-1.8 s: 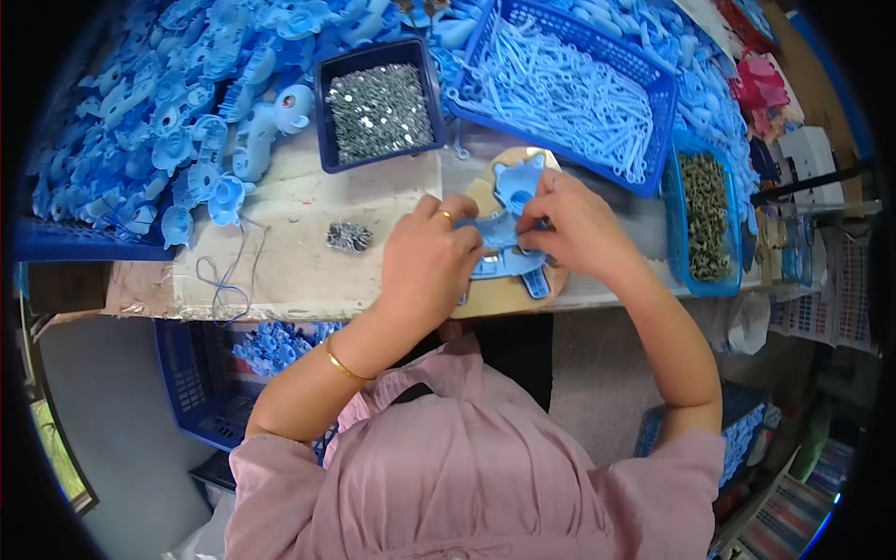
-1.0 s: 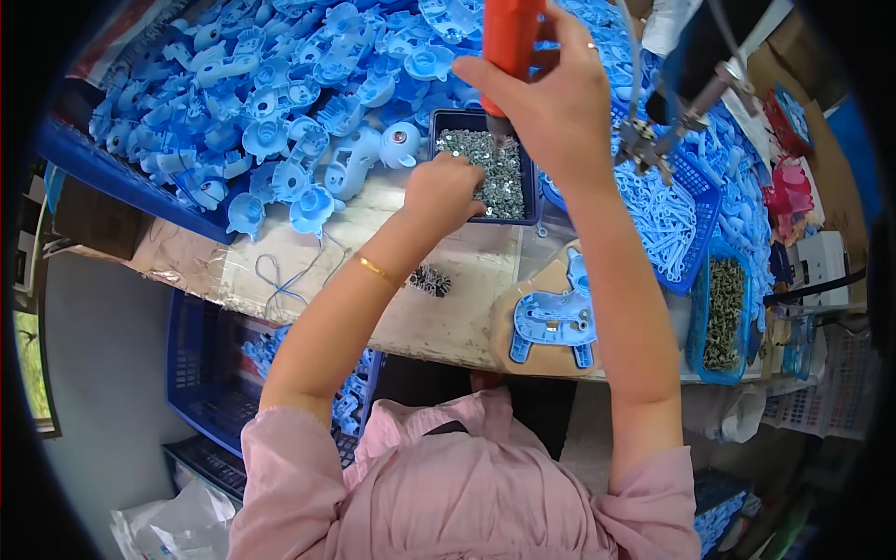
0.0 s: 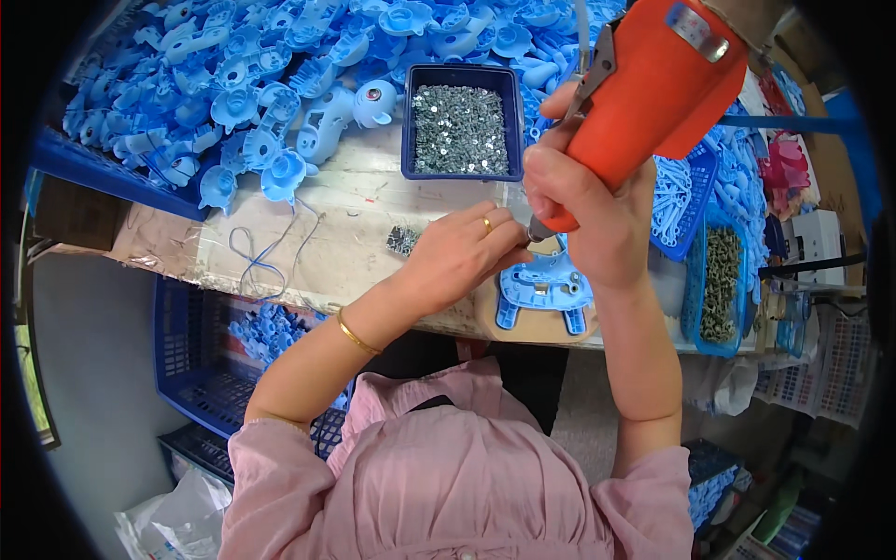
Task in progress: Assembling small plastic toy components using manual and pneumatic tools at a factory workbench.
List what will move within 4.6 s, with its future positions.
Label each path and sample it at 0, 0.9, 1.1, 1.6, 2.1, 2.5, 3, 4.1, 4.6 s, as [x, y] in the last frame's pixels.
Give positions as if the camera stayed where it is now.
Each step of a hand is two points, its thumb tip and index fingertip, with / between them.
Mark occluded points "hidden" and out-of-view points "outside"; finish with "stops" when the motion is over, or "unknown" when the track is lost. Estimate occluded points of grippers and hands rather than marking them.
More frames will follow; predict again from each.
orange electric screwdriver: [648, 101] [661, 138] [660, 142] [626, 169] [622, 174] [626, 177] [621, 192] outside outside
black pneumatic screwdriver with blue hose: hidden hidden hidden hidden hidden hidden hidden [677, 68] [728, 230]
blue toy animal half shell: [549, 284] [549, 284] [549, 284] [543, 288] [542, 289] [543, 289] [534, 290] [583, 273] [588, 276]
left hand: [528, 260]/[515, 244] [526, 274]/[515, 259] [527, 278]/[516, 263] [531, 313]/[522, 250] [525, 307]/[521, 247] [524, 305]/[522, 247] [522, 305]/[522, 245] [547, 319]/[558, 298] [555, 317]/[561, 295]
right hand: [525, 156]/[531, 150] [542, 196]/[549, 136] [541, 204]/[547, 139] [536, 215]/[544, 171] [534, 215]/[542, 176] [535, 219]/[544, 178] [527, 222]/[545, 206] unknown

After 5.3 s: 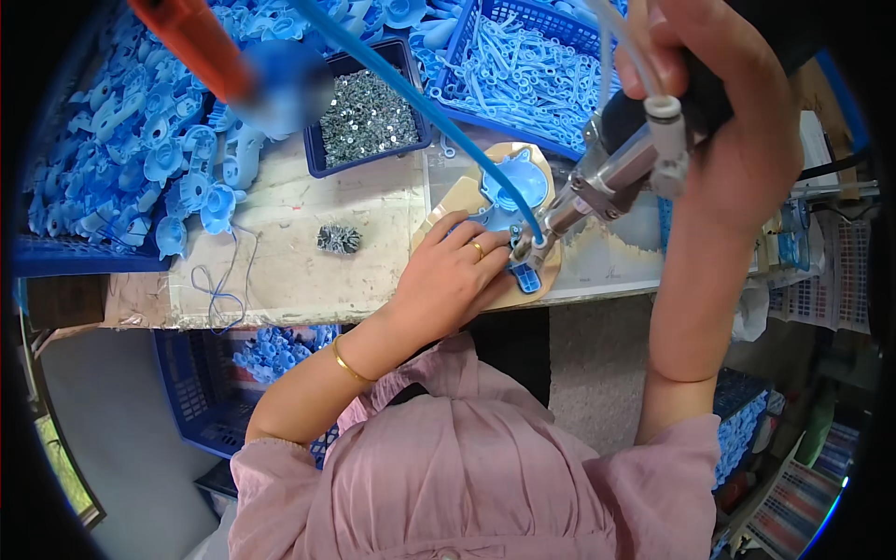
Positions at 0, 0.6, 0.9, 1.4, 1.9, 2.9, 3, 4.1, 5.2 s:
black pneumatic screwdriver with blue hose: [658, 126] [675, 138] [677, 143] [634, 131] [667, 120] [711, 104] [703, 101] outside outside
blue toy animal half shell: [507, 224] [519, 232] [521, 240] [509, 240] [515, 240] [466, 253] [466, 253] [241, 377] hidden
small blue toy leg: hidden hidden hidden hidden hidden hidden hidden [552, 12] [527, 259]
left hand: [505, 274]/[504, 254] [521, 237]/[516, 231] [510, 237]/[511, 231] [506, 236]/[509, 224] [509, 244]/[505, 234] [354, 232]/[340, 241] [352, 231]/[336, 242] [255, 407]/[238, 376] [533, 279]/[547, 250]

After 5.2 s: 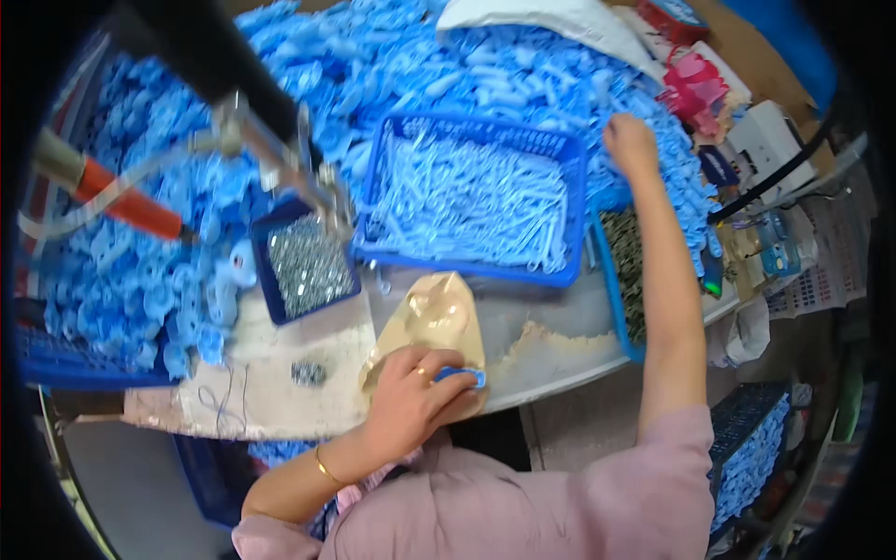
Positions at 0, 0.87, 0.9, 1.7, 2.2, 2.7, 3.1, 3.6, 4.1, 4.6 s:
blue toy animal half shell: hidden hidden hidden [223, 297] [433, 357] [436, 355] [440, 345] [438, 351] [430, 347] [425, 349]
small blue toy leg: hidden [406, 381] [403, 384] [385, 410] stops
thin blue plastic link rod: hidden hidden hidden hidden hidden hidden hidden [527, 208] [570, 223] [443, 361]
left hand: [466, 396]/[471, 373] [376, 440]/[388, 428] [365, 436]/[376, 425] [257, 326]/[240, 312] [401, 421]/[369, 371] [405, 413]/[382, 353] [403, 406]/[397, 353] [401, 410]/[406, 365] [455, 394]/[459, 356] [438, 347]/[464, 343]
right hand: [605, 128]/[614, 122] [409, 413]/[415, 399] [406, 414]/[413, 399] [382, 400]/[378, 384] [453, 315]/[472, 298] [451, 400]/[420, 386] [440, 395]/[418, 383] [525, 216]/[519, 206] [598, 224]/[594, 217] [605, 318]/[605, 309]

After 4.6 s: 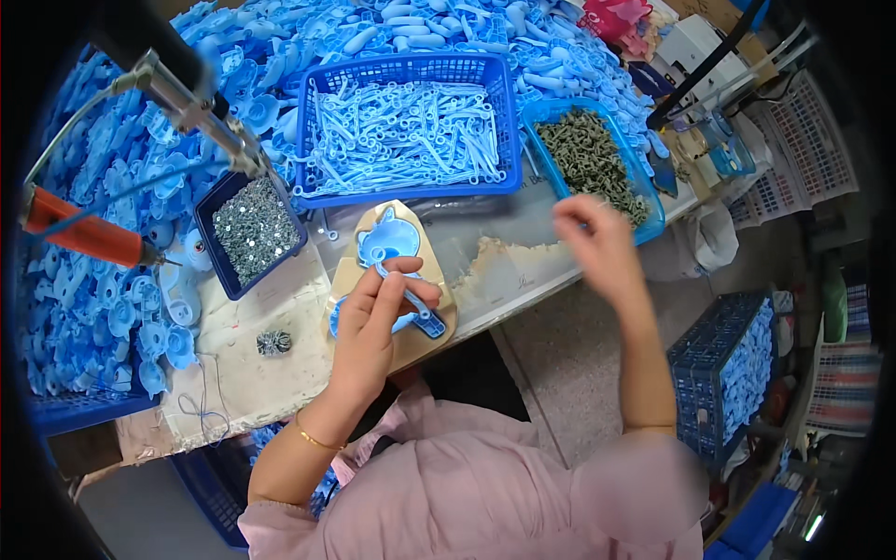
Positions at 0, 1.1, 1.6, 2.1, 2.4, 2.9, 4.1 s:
orange electric screwdriver: [81, 231] [81, 231] [81, 231] [81, 231] [81, 231] [81, 231] [130, 186]
blue toy animal half shell: [381, 280] [381, 280] [381, 280] [385, 297] [388, 296] [389, 296] [352, 322]
thin blue plastic link rod: [402, 288] [401, 320] [406, 336] [377, 304] stops
left hand: [393, 273]/[420, 267] [407, 319]/[395, 319] [411, 337]/[399, 325] [379, 329]/[356, 293] [373, 322]/[358, 298] [371, 318]/[362, 317] [274, 244]/[274, 241]
right hand: [561, 221]/[559, 213] [420, 295]/[417, 298] [426, 312]/[426, 319] [424, 288]/[416, 274] [423, 288]/[416, 274] [420, 282]/[410, 275] [128, 200]/[134, 157]

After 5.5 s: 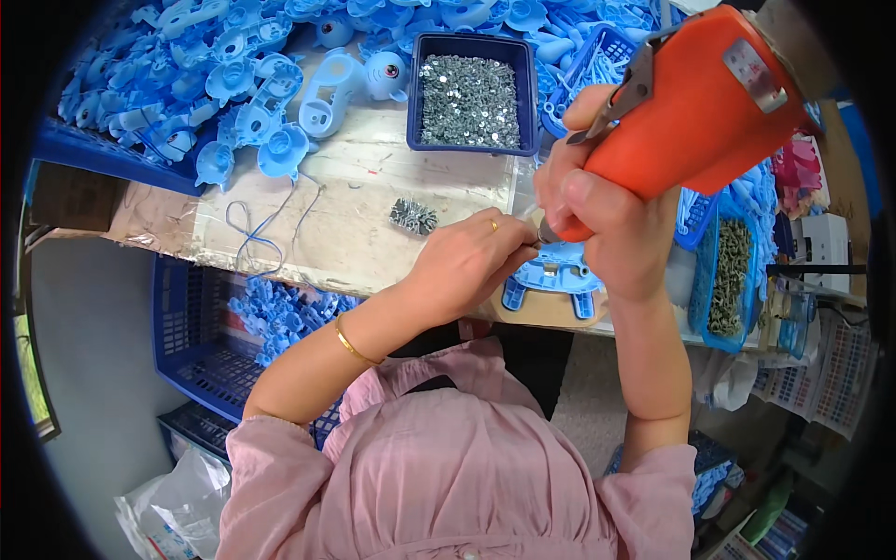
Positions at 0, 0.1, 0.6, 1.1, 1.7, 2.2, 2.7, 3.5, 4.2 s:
orange electric screwdriver: [679, 119] [677, 118] [640, 156] [634, 157] outside stops
black pneumatic screwdriver with blue hose: [678, 36] [678, 36] [678, 36] [678, 36] [678, 36] [754, 129] [753, 202] [747, 91] [747, 91]
blue toy animal half shell: [557, 266] [557, 266] [552, 270] [551, 269] [575, 257] [579, 257] [583, 255] [465, 368] hidden
left hand: [530, 256]/[527, 241] [532, 267]/[529, 251] [535, 288]/[534, 225] [534, 287]/[532, 226] [525, 277]/[517, 214] [555, 298]/[566, 261] [565, 296]/[569, 273] [392, 391]/[390, 372] [487, 357]/[509, 319]
right hand: [568, 176]/[567, 102] [566, 185]/[564, 116] [557, 184]/[561, 156] [547, 188]/[561, 168] unknown

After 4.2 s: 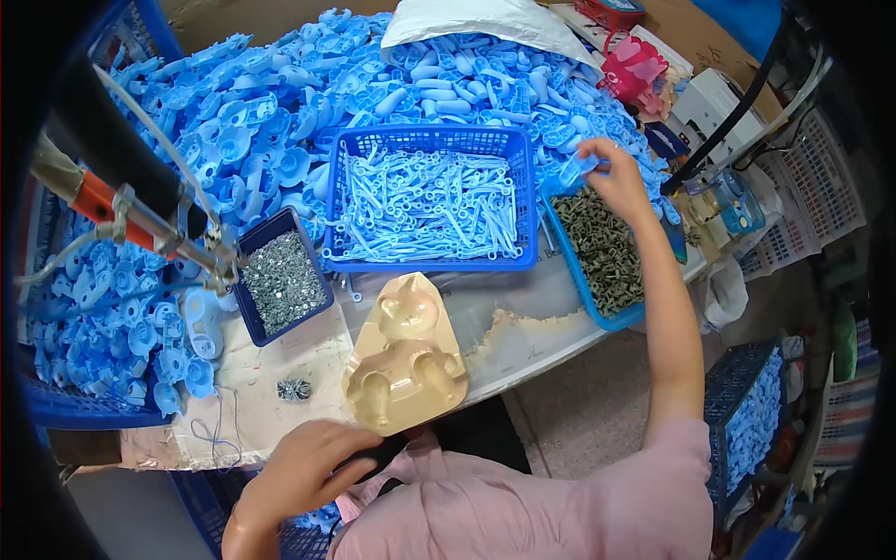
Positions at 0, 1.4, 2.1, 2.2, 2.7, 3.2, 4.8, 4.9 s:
small blue toy leg: [577, 169] [419, 363] [417, 376] [406, 377] [415, 365] [371, 384] [385, 417] [385, 417]
small blue toy leg: hidden [454, 90] [431, 360] [411, 378] [439, 359] [437, 371] hidden hidden
left hand: [369, 472]/[372, 438] [424, 410]/[427, 377] [451, 425]/[448, 395] [442, 446]/[451, 421] [448, 400]/[439, 371] [393, 420]/[392, 397] [390, 413]/[379, 385] [390, 411]/[372, 378]
right hand: [584, 175]/[581, 157] [454, 107]/[448, 91] [460, 370]/[443, 357] [434, 397]/[423, 383] [459, 384]/[454, 370] [459, 397]/[450, 387] [429, 392]/[399, 381] [431, 391]/[401, 381]

